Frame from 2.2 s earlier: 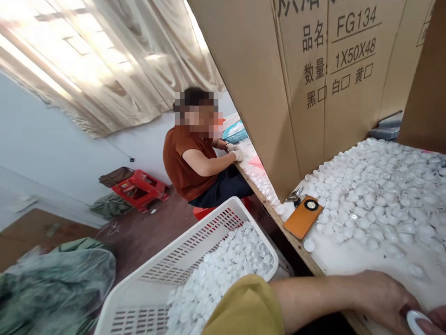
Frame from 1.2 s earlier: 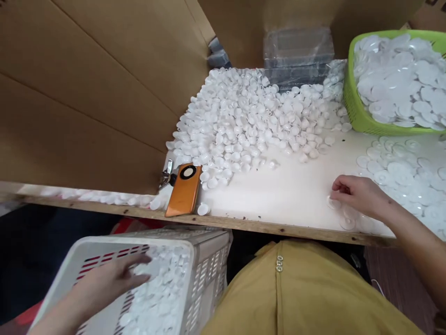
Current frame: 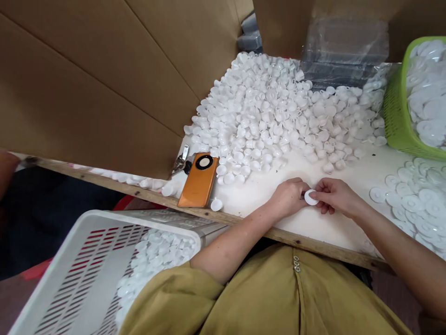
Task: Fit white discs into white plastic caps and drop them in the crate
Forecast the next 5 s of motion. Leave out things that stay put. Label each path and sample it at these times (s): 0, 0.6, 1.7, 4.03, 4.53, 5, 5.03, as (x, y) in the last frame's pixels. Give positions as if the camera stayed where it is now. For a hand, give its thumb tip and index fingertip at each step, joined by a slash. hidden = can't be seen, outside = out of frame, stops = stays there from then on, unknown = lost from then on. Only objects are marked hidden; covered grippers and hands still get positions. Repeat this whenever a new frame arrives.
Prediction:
white plastic disc: hidden hidden hidden hidden (347, 193) (364, 216) (364, 214)
left hand: (314, 202)/(309, 197) (316, 203)/(314, 195) (329, 178)/(331, 168) (291, 186)/(292, 182) (330, 181)/(329, 178) (331, 197)/(336, 181) (337, 201)/(344, 183)
right hand: (309, 195)/(317, 196) (309, 196)/(316, 194) (384, 192)/(378, 192) outside (350, 198)/(344, 190) (363, 214)/(368, 213) (363, 211)/(367, 210)

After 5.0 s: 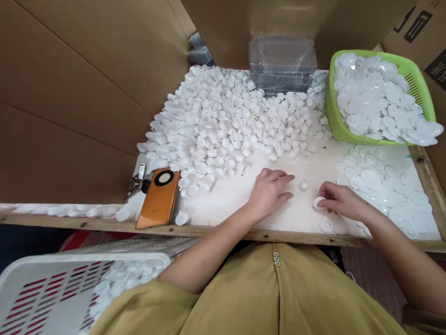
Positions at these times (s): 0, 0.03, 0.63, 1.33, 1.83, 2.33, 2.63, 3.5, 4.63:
white plastic disc: (319, 203) (318, 201) (299, 191) (298, 193) hidden hidden hidden hidden hidden
white plastic cap: (303, 185) (303, 185) (292, 189) hidden hidden hidden hidden hidden hidden
white plastic cap: hidden hidden (259, 191) (259, 191) (259, 191) (270, 190) (276, 194) hidden hidden
left hand: (289, 192)/(292, 176) (295, 194)/(298, 177) (304, 195)/(298, 189) (300, 195)/(296, 193) (114, 278)/(114, 270) (272, 197)/(273, 189) (277, 200)/(278, 192) (278, 205)/(274, 195) (142, 257)/(141, 240)
right hand: (318, 201)/(322, 199) (316, 199)/(321, 197) (296, 188)/(304, 190) (301, 184)/(306, 186) (342, 169)/(347, 172) (298, 183)/(301, 184) (279, 192)/(283, 187) (271, 193)/(279, 191) (301, 136)/(306, 125)

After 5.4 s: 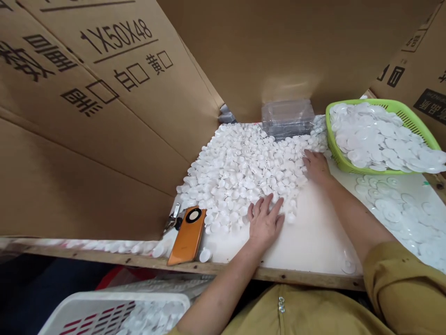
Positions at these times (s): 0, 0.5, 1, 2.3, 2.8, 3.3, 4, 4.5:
white plastic disc: hidden hidden hidden (289, 244) (290, 249) (291, 254) (290, 244) (292, 244)
left hand: (280, 216)/(281, 200) (289, 224)/(296, 219) (302, 230)/(302, 224) (298, 249)/(293, 246) (290, 260)/(291, 261) (289, 253)/(295, 250) (296, 249)/(291, 245) (294, 255)/(290, 241)
right hand: (305, 158)/(304, 151) (324, 199)/(317, 193) (313, 212)/(313, 207) (291, 246)/(302, 245) (271, 222)/(277, 217) (286, 252)/(297, 250) (285, 243)/(297, 241) (287, 244)/(298, 242)

